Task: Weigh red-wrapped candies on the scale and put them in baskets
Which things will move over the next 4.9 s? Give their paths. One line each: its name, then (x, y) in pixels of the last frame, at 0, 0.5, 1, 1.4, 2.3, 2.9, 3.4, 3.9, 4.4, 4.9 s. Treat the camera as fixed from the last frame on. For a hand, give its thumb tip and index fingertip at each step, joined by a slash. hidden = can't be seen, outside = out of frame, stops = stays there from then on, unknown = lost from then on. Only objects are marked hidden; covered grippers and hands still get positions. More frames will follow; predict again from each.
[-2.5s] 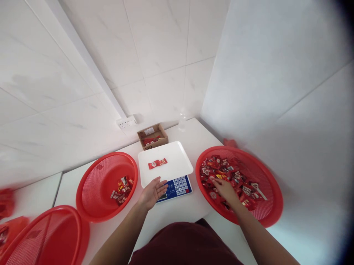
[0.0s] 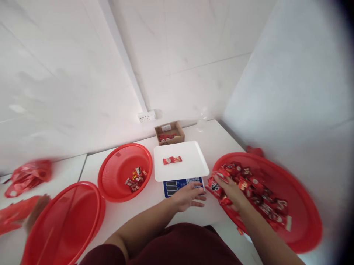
handful of small red candies: (219, 184) (189, 174) (182, 174) (177, 168) (177, 166) (179, 164) (180, 162) (179, 163) (176, 166) (176, 166)
red candy packet with black and white lettering: hidden (175, 182) (166, 184) (166, 184) (200, 194) (225, 202) stops
red candy packet with yellow label: hidden (195, 184) (190, 182) (191, 181) (209, 203) (234, 214) stops
left hand: (202, 188)/(201, 186) (174, 181)/(172, 184) (165, 183)/(164, 186) (165, 184)/(164, 187) (182, 180)/(180, 177) (179, 180)/(175, 168) (189, 176)/(184, 160) (188, 172)/(187, 161) (170, 166)/(168, 160) (163, 184)/(163, 176)
right hand: (214, 175)/(213, 174) (185, 166)/(183, 167) (180, 169)/(180, 166) (183, 169)/(184, 166) (200, 184)/(200, 178) (226, 195)/(225, 188) stops

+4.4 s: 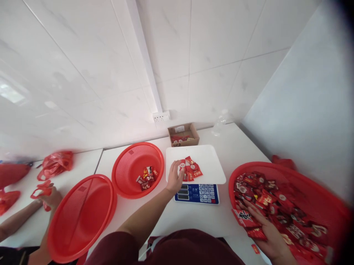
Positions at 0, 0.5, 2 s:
left hand: (183, 169)/(182, 162) (175, 186)/(175, 179) (178, 190)/(180, 183)

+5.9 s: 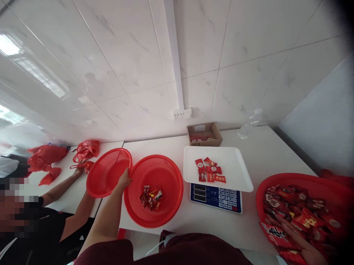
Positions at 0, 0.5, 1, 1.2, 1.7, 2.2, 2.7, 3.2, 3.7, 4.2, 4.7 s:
red plastic basket: (154, 191) (123, 210) (114, 202) stops
red plastic basket: hidden (138, 153) (146, 154) (159, 154) (163, 152) stops
handful of small red candies: (210, 171) (210, 171) (210, 171) (210, 171) (214, 170) (210, 159) (185, 158) (163, 157) stops
red candy packet with black and white lettering: hidden hidden (276, 234) (276, 233) (275, 232) (276, 232) (276, 232) (278, 232) (273, 230) (233, 208) (214, 155)
red candy packet with yellow label: hidden hidden (292, 256) (293, 255) (292, 253) (292, 253) (294, 253) (295, 254) (287, 250) (238, 198) (209, 168)

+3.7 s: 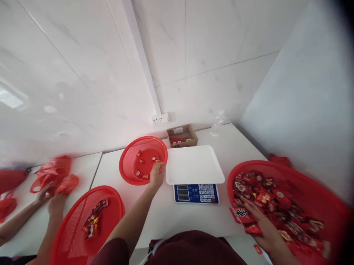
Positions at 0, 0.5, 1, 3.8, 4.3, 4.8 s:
red candy packet with black and white lettering: (242, 214) (210, 202) (191, 155) stops
red candy packet with yellow label: (253, 229) (213, 192) (188, 168) stops
dark red wrapped candy: hidden hidden hidden hidden (226, 172) (200, 172)
left hand: (166, 168)/(167, 165) (209, 189)/(217, 197) (187, 168)/(188, 168) (193, 192)/(195, 193) stops
right hand: (243, 203)/(240, 198) (213, 197)/(210, 184) (265, 217)/(277, 207) (247, 184)/(247, 182) (217, 170)/(220, 171) (211, 177)/(212, 171)

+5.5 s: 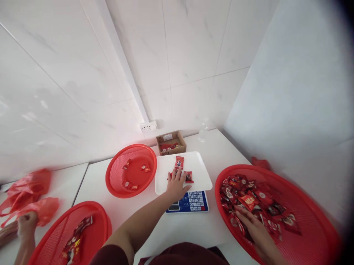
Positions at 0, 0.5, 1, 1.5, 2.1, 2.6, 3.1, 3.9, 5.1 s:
red candy packet with yellow label: (171, 176) (169, 180) (172, 183) stops
small bunch of red candy packets: (240, 223) (243, 226) (219, 204) (193, 228) (185, 230) (192, 228) (196, 235) (180, 223) (180, 217)
red candy packet with yellow label: hidden hidden hidden hidden hidden hidden hidden (202, 184) (193, 174)
left hand: (191, 185)/(187, 172) (191, 179)/(187, 166) (177, 209)/(174, 196) (200, 231)/(198, 214) (192, 230)/(189, 222) (199, 227)/(193, 219) (204, 234)/(196, 224) (186, 222)/(182, 215) (186, 216)/(182, 209)
right hand: (236, 212)/(235, 207) (239, 214)/(239, 209) (217, 200)/(221, 191) (194, 218)/(191, 209) (258, 235)/(256, 226) unknown

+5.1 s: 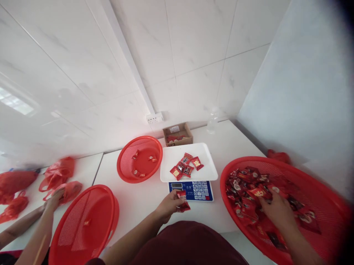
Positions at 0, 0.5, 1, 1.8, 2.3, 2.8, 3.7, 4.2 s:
small bunch of red candy packets: (182, 201) (189, 211) (195, 218) (195, 220) (206, 232) (207, 226) (201, 223) (197, 212)
red wrapped candy: hidden hidden hidden (261, 211) (212, 221) (212, 216) (207, 214) (202, 207)
left hand: (187, 200)/(184, 195) (194, 211)/(189, 204) (203, 220)/(196, 211) (201, 213)/(195, 212) (218, 228)/(206, 214) (214, 223)/(209, 226) (207, 216)/(205, 225) (203, 210)/(201, 215)
right hand: (261, 194)/(265, 187) (261, 213)/(262, 204) (266, 223)/(258, 215) (260, 211)/(254, 206) (215, 218)/(216, 228) (216, 212)/(216, 219) (203, 209)/(207, 221) (200, 202)/(204, 215)

